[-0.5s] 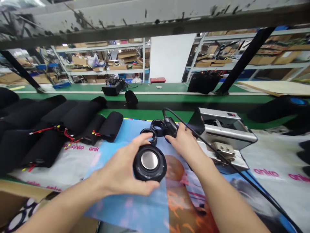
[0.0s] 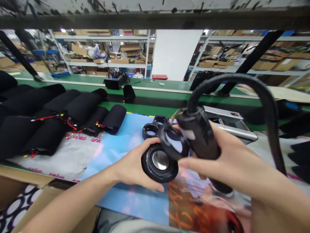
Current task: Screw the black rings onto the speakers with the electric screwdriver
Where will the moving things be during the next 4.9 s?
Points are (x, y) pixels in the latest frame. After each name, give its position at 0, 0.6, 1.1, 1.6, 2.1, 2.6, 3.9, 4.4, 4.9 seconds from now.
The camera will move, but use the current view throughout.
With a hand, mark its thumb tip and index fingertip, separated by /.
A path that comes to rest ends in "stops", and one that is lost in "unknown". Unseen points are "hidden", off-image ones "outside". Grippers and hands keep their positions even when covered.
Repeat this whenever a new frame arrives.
black electric screwdriver: (203, 144) (189, 153) (193, 157) (194, 154) outside outside (262, 152) (268, 154) (309, 153)
black speaker with silver cone: (160, 162) (165, 161) (165, 161) (167, 162) (177, 163) (205, 167) hidden hidden hidden
black plastic ring: (173, 141) (165, 161) (166, 160) (168, 162) (175, 163) (205, 166) hidden hidden hidden
left hand: (167, 204)/(165, 141) (175, 196)/(165, 141) (178, 200)/(164, 143) (183, 212)/(166, 138) (193, 185)/(181, 142) (235, 196)/(212, 146) unknown
right hand: (177, 152)/(179, 131) (175, 174)/(170, 147) (176, 171)/(176, 145) (172, 174)/(171, 145) outside outside/(290, 113) (256, 139)/(250, 161) (255, 148)/(252, 164) outside/(297, 147)

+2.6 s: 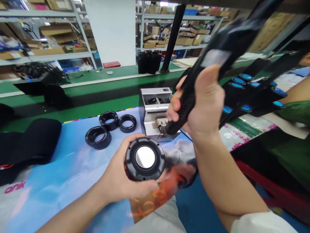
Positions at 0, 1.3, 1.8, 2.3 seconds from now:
black electric screwdriver: (206, 74) (188, 117) (191, 117) (205, 111)
right hand: (205, 50)/(182, 85) (182, 109)/(184, 127) (184, 116)/(185, 129) (205, 100)/(201, 108)

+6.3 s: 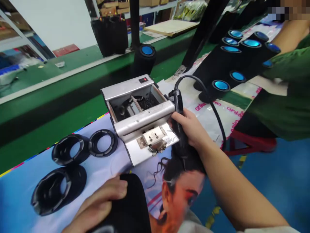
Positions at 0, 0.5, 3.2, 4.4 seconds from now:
black speaker with silver cone: hidden outside (112, 226) outside
black plastic ring: hidden outside (109, 225) outside

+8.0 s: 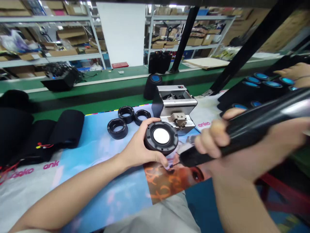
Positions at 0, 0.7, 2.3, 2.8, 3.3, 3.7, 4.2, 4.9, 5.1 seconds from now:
black electric screwdriver: (252, 127) (235, 121) hidden hidden (206, 45) (118, 123) (122, 118) (138, 142) (130, 148)
black speaker with silver cone: (161, 138) (163, 141) (96, 99) stops
black speaker with blue cone: (153, 86) (153, 86) (143, 87) (117, 65) (109, 172) (100, 186) (100, 187) (101, 176) (100, 176)
black plastic ring: (117, 127) (117, 127) (117, 127) (117, 127) (117, 127) (115, 131) (113, 124) (114, 164) (113, 165)
left hand: (176, 171)/(159, 120) (174, 171)/(160, 120) (148, 89)/(139, 70) (141, 45)/outside (128, 197)/(92, 146) (130, 207)/(112, 150) (130, 203)/(112, 150) (128, 199)/(105, 143) (128, 199)/(104, 144)
right hand: (299, 111)/(228, 117) (276, 100)/(228, 112) unknown

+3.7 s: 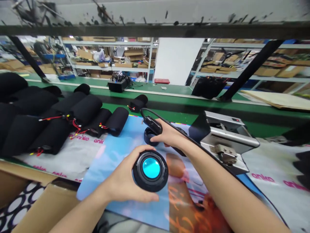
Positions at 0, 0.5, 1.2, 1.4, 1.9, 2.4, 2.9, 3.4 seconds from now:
black electric screwdriver: (157, 129) (166, 127) (184, 153) (175, 154) (181, 151) (181, 153) (177, 171) (185, 156)
black speaker with blue cone: (150, 170) (149, 172) (149, 164) (149, 164) (148, 164) (148, 166) (149, 163) (155, 163)
black plastic ring: (151, 135) (155, 129) (151, 162) (151, 162) (157, 157) (159, 163) (153, 162) (157, 162)
left hand: (161, 206)/(153, 149) (159, 203)/(154, 149) (160, 198)/(149, 141) (160, 197)/(149, 142) (162, 197)/(149, 140) (160, 204)/(147, 135) (167, 199)/(153, 142) (169, 197)/(152, 134)
right hand: (149, 138)/(151, 125) (154, 139)/(157, 122) (164, 183)/(161, 140) (154, 184)/(152, 145) (155, 173)/(159, 139) (162, 178)/(156, 146) (153, 183)/(164, 153) (170, 177)/(167, 155)

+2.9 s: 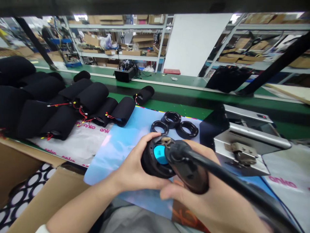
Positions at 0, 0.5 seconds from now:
black electric screwdriver: (188, 167) (198, 152)
left hand: (175, 194)/(162, 134) (177, 192)/(162, 126)
right hand: (161, 177)/(173, 146) (180, 172)/(177, 149)

